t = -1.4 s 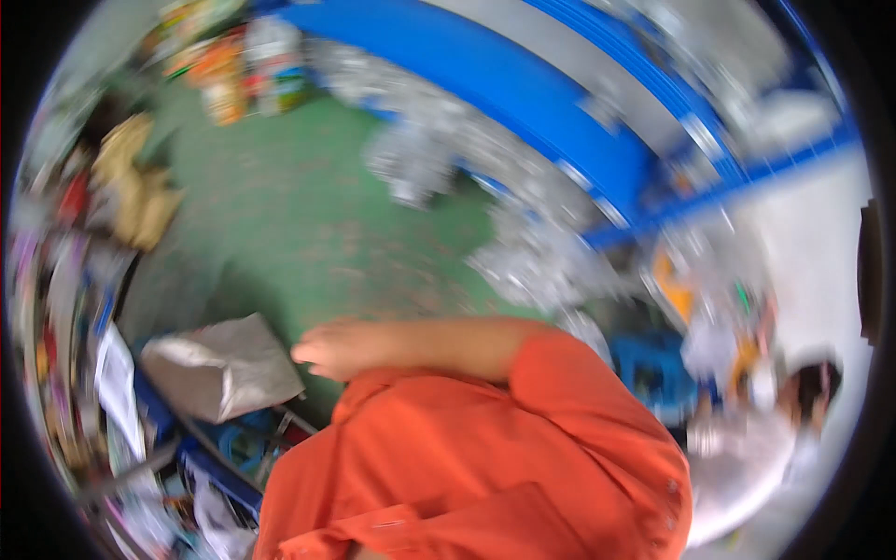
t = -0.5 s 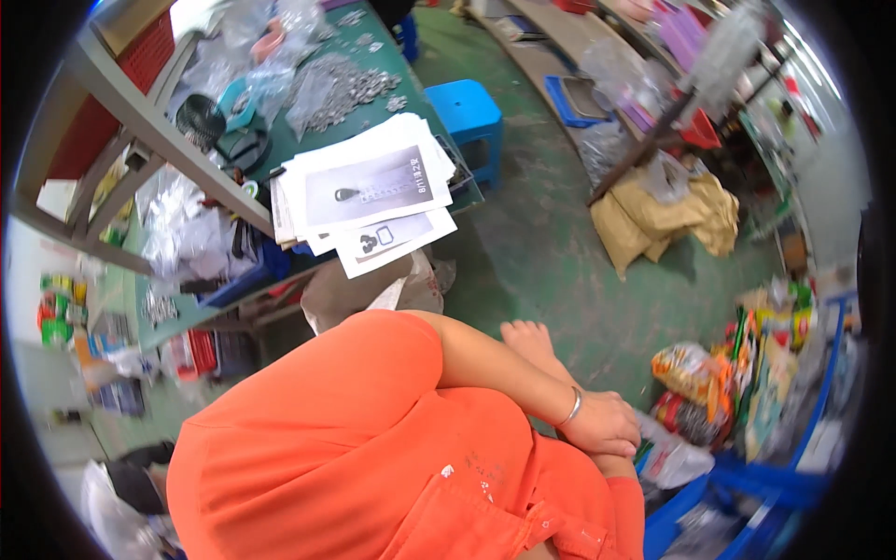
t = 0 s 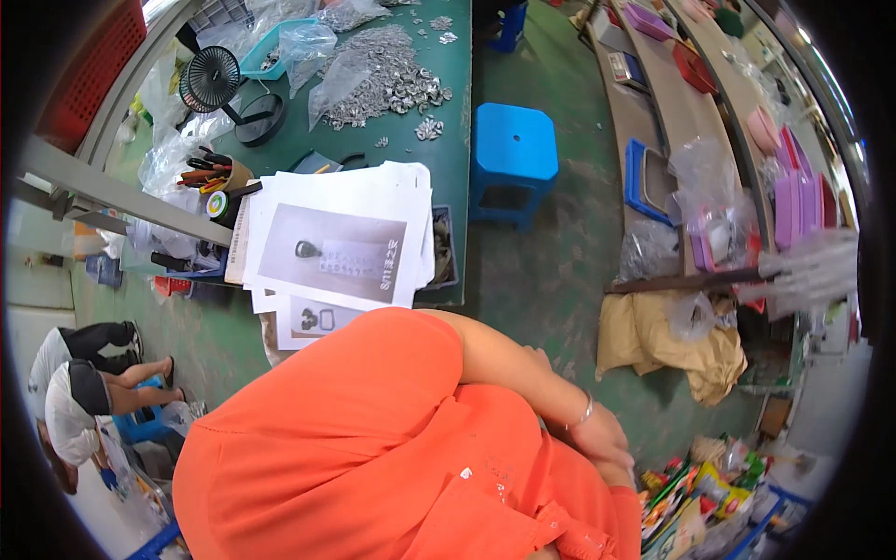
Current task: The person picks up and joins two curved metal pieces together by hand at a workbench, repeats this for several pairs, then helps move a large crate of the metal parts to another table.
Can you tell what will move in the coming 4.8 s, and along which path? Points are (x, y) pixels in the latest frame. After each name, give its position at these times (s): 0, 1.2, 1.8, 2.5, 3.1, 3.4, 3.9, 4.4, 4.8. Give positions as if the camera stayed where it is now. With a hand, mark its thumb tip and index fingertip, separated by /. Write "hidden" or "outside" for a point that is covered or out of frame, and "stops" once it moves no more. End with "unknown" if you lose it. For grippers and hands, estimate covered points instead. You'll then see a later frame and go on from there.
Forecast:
blue plastic stool: (514, 146) (514, 146) (513, 140) (529, 156) hidden hidden hidden hidden hidden
bunch of curved silver metal pieces: hidden hidden hidden hidden hidden hidden (428, 78) (433, 73) (447, 67)
left hand: (612, 448)/(602, 443) (531, 220)/(532, 231) (550, 165)/(540, 165) (484, 108)/(481, 102) (483, 120)/(481, 117) (485, 110)/(480, 106) (474, 97)/(472, 94) (475, 97)/(473, 94) (460, 86)/(455, 84)
right hand: (504, 370)/(507, 362) (590, 204)/(594, 208) (555, 140)/(542, 140) (521, 145)/(502, 129) (506, 82)/(503, 94) (480, 48)/(479, 52) (431, 79)/(423, 74) (439, 72)/(424, 60) (448, 58)/(438, 66)

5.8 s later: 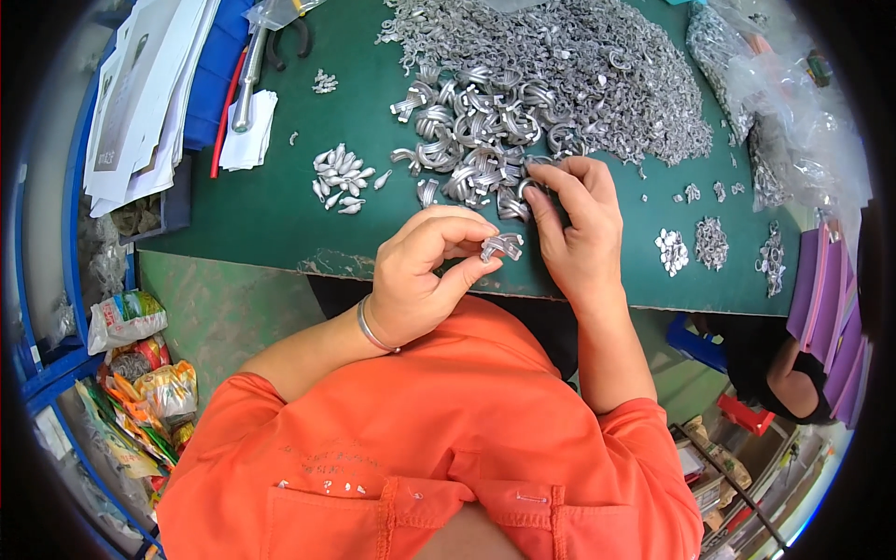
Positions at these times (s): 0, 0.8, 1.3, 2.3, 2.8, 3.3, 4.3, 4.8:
bunch of curved silver metal pieces: (501, 248) (489, 247) (478, 256) (497, 290) (482, 279) (484, 273) (491, 277) (473, 256)
curved ribbed silver metal piece: (533, 185) (578, 237) (579, 230) (527, 270) (567, 251) hidden hidden hidden
left hand: (486, 258)/(486, 231) (480, 254)/(482, 228) (473, 246)/(479, 228) (498, 269)/(509, 260) (485, 262)/(492, 250) (483, 260)/(490, 247) (491, 259)/(504, 221) (468, 247)/(480, 231)
right hand: (539, 194)/(544, 173) (579, 238)/(571, 214) (601, 211)/(575, 204) (535, 263)/(528, 244) (564, 261)/(556, 229) (555, 186)/(562, 179) (539, 249)/(538, 233) (538, 238)/(553, 218)

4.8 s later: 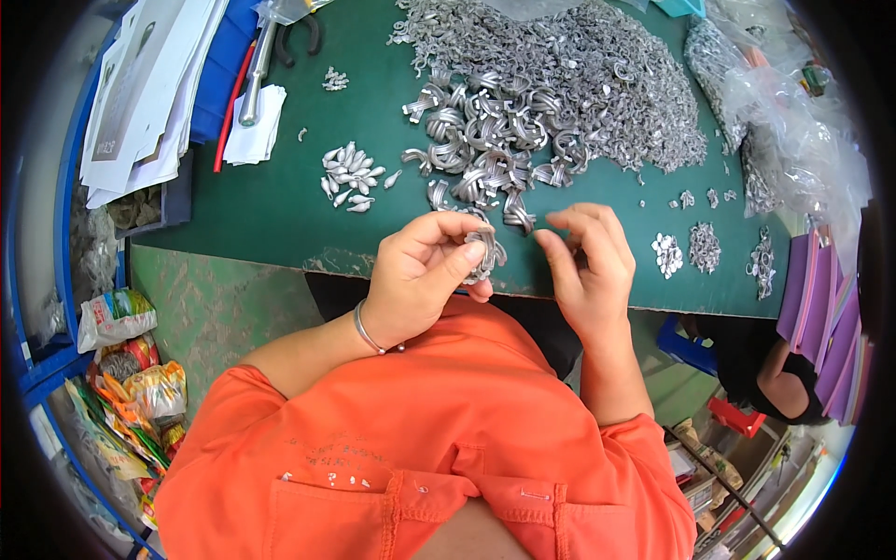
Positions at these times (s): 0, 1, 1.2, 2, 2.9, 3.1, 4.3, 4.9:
bunch of curved silver metal pieces: (482, 256) (469, 251) (467, 245) (464, 248) (469, 252) (468, 251) (465, 210) outside
small bunch of curved silver metal pieces: hidden hidden hidden hidden (632, 226) (619, 222) (570, 191) hidden
left hand: (477, 247)/(488, 232) (461, 243)/(472, 224) (459, 240)/(469, 220) (460, 239)/(469, 223) (461, 244)/(471, 224) (460, 244)/(471, 225) (465, 201)/(462, 194) unknown
right hand: (543, 240)/(558, 221) (579, 251)/(578, 226) (521, 221)/(530, 207) (552, 192)/(558, 172) (651, 191)/(637, 190) (620, 184)/(610, 173) (560, 200)/(575, 182) (578, 218)/(584, 197)

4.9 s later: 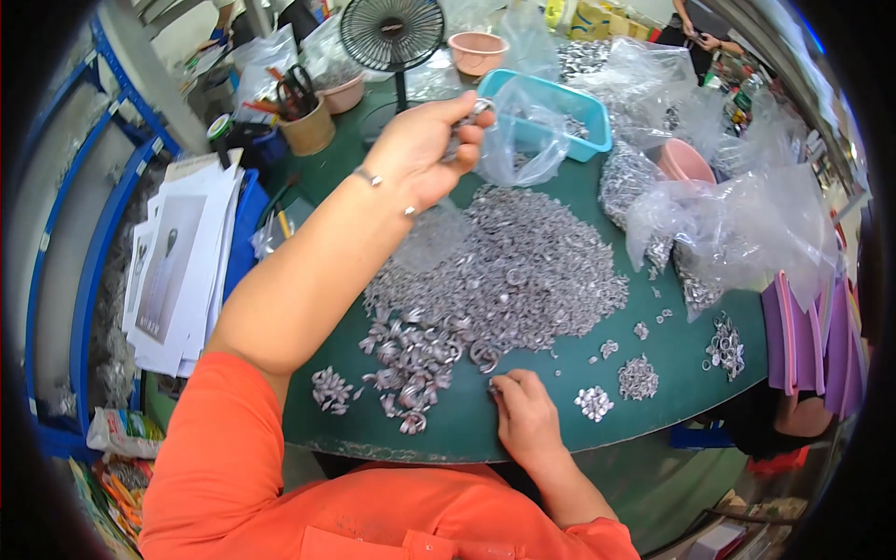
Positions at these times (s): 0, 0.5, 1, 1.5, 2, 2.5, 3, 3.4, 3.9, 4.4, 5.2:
bunch of curved silver metal pieces: (469, 123) (459, 273) (447, 410) (433, 421) (429, 425) (430, 426) (406, 438) (437, 436) (418, 435) (390, 449) (367, 455)
small bunch of curved silver metal pieces: hidden hidden (535, 422) (520, 419) (506, 416) (513, 386) (510, 411) (507, 432) (499, 413) (490, 394) hidden
left hand: (471, 93)/(479, 108) (554, 104)/(551, 110) (479, 409)/(480, 411) (428, 413)/(448, 408) (429, 423)/(444, 415) (434, 418)/(446, 417) (420, 417)/(429, 417) (449, 425)/(455, 429) (421, 425)/(434, 428) (394, 427)/(410, 426) (374, 422)/(377, 432)
right hand: (503, 396)/(502, 381) (510, 391)/(507, 389) (514, 413)/(506, 408) (492, 368)/(495, 360) (507, 384)/(496, 395) (488, 370)/(490, 362) (495, 383)/(492, 378) (469, 422)/(464, 415) (474, 372)/(470, 365) (489, 364)/(477, 375) (474, 358)/(472, 346)

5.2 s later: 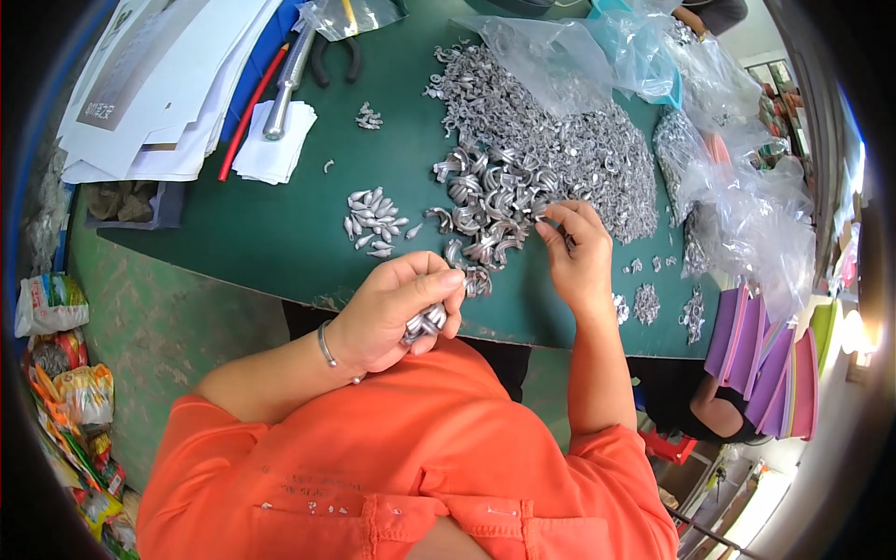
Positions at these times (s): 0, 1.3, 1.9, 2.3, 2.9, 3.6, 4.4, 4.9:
bunch of curved silver metal pieces: (426, 322) (458, 301) (469, 292) (475, 295) (482, 327) (479, 321) (567, 117) hidden
small bunch of curved silver metal pieces: hidden hidden (579, 269) (573, 296) (587, 265) (582, 275) hidden hidden
left hand: (446, 275)/(447, 290) (476, 285)/(492, 275) (473, 250)/(490, 264) (489, 261)/(496, 270) (504, 306)/(515, 309) (504, 294)/(502, 304) (582, 88)/(587, 91) (554, 51)/(546, 43)
right hand: (543, 226)/(546, 213) (550, 237)/(555, 232) (560, 261)/(568, 256) (579, 269)/(567, 268) (562, 246)/(566, 239) (580, 248)/(565, 237) (540, 235)/(547, 223) (548, 250)/(556, 236)

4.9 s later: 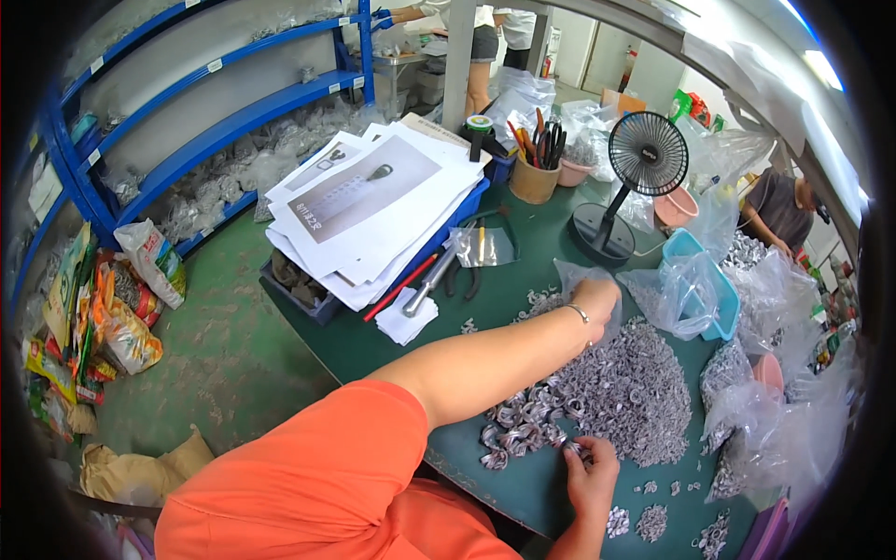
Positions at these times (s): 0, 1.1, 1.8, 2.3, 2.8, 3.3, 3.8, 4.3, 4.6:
small bunch of curved silver metal pieces: hidden (571, 454) (572, 484) (577, 450) (552, 487) (560, 460) (552, 488) (569, 463) (552, 476)
bunch of curved silver metal pieces: hidden (504, 456) (501, 463) (495, 465) (502, 466) (488, 473) (490, 481) (478, 477) (482, 480)
left hand: (615, 297)/(612, 290) (500, 441)/(521, 444) (508, 472)/(521, 463) (501, 465)/(515, 460) (503, 464)/(512, 468) (488, 459)/(500, 462) (499, 476)/(504, 477) (495, 470)/(498, 474) (504, 473)/(506, 479)
right hand: (572, 455)/(582, 445) (558, 444)/(570, 431) (546, 478)/(561, 466) (562, 433)/(566, 431) (530, 473)/(531, 457) (561, 439)/(550, 435) (526, 470)/(523, 463) (551, 448)/(550, 446) (551, 465)/(542, 459)

